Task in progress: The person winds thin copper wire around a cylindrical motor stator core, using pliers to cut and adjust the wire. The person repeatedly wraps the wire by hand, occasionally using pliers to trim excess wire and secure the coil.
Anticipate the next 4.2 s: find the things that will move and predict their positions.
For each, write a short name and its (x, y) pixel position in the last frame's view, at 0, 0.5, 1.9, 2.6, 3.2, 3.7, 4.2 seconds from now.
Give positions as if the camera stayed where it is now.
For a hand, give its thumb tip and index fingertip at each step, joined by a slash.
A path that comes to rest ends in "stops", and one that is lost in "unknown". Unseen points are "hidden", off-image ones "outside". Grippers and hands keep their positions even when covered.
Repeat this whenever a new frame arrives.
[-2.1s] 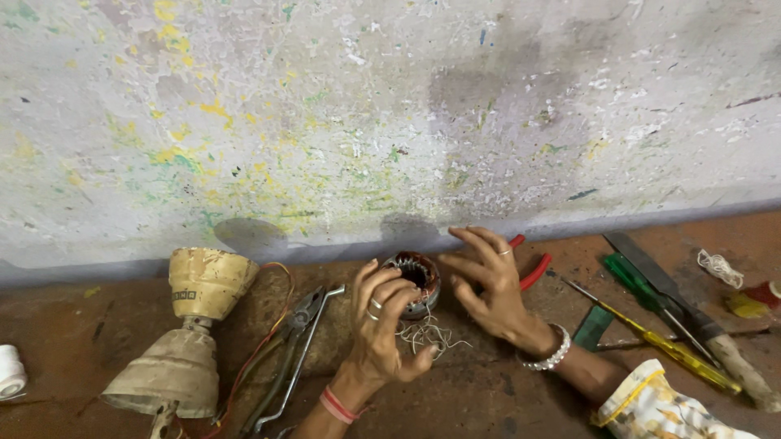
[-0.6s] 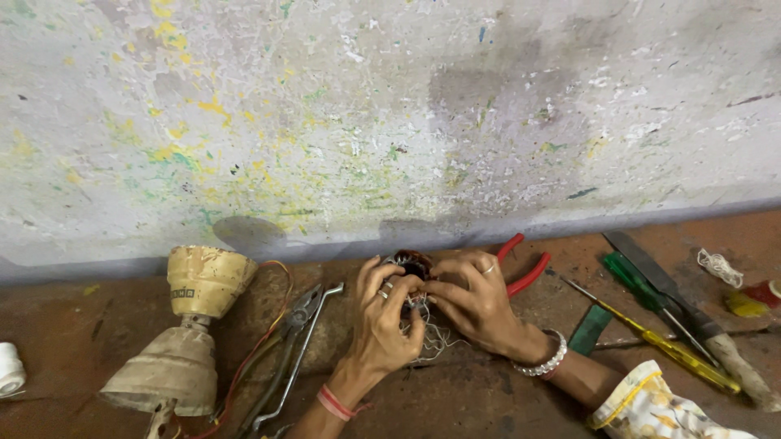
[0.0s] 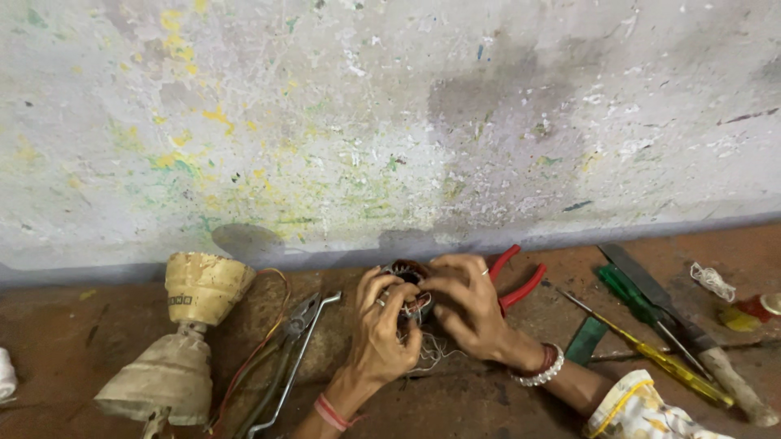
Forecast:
short piece of white thread: (422, 304) (428, 299) (438, 289) (418, 302) (434, 298) hidden hidden
left hand: (409, 319)/(412, 288) (410, 321)/(417, 293) (421, 312)/(423, 303) (400, 294)/(404, 285) (417, 310)/(418, 298) (418, 327)/(422, 310) (410, 308)/(398, 264)
right hand: (438, 303)/(430, 282) (448, 282)/(449, 274) (471, 265)/(479, 245) (419, 322)/(432, 293) (448, 303)/(455, 308) (485, 256)/(482, 246) (427, 300)/(422, 287)

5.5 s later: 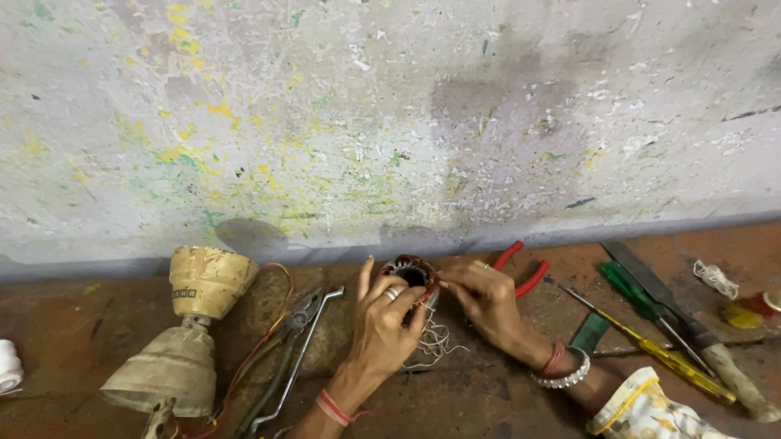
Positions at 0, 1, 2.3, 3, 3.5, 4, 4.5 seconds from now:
left hand: (423, 302)/(424, 289) (425, 295)/(420, 266) (426, 314)/(420, 307) (417, 310)/(421, 292) (417, 309)/(417, 300) (405, 313)/(405, 293) (412, 313)/(420, 289)
right hand: (447, 284)/(442, 272) (460, 279)/(451, 269) (449, 304)/(451, 284) (446, 291)/(447, 284) (444, 301)/(442, 291) (434, 298)/(422, 293) (441, 287)/(444, 284)

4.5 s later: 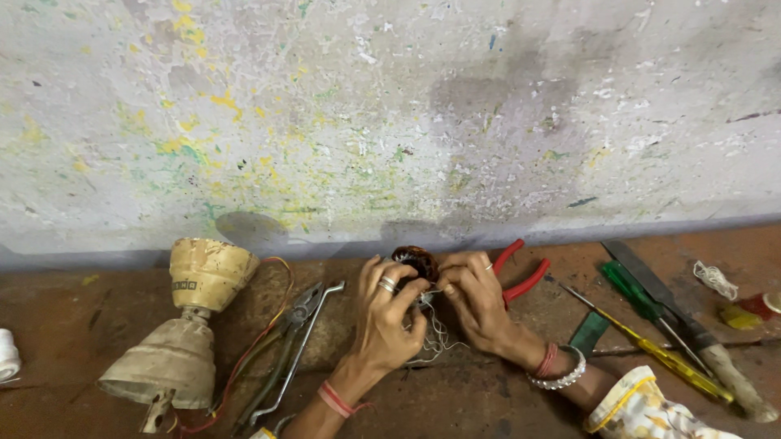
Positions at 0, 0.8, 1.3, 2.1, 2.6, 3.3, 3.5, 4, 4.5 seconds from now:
short piece of white thread: (431, 293) (431, 304) (458, 285) (421, 287) (425, 290) (422, 291) (418, 293) (423, 294) (432, 284)
left hand: (413, 310)/(421, 286) (424, 308)/(416, 304) (429, 298)/(428, 279) (390, 271)/(390, 262) (417, 299)/(412, 285) (413, 302)/(416, 282) (410, 304)/(411, 270) (405, 305)/(414, 275) (433, 313)/(425, 308)
right hand: (443, 284)/(446, 280) (440, 301)/(444, 295) (504, 271)/(489, 272) (472, 266)/(476, 248) (450, 292)/(445, 284) (436, 279)/(434, 271) (424, 305)/(429, 276) (437, 306)/(447, 300) (452, 322)/(450, 287)

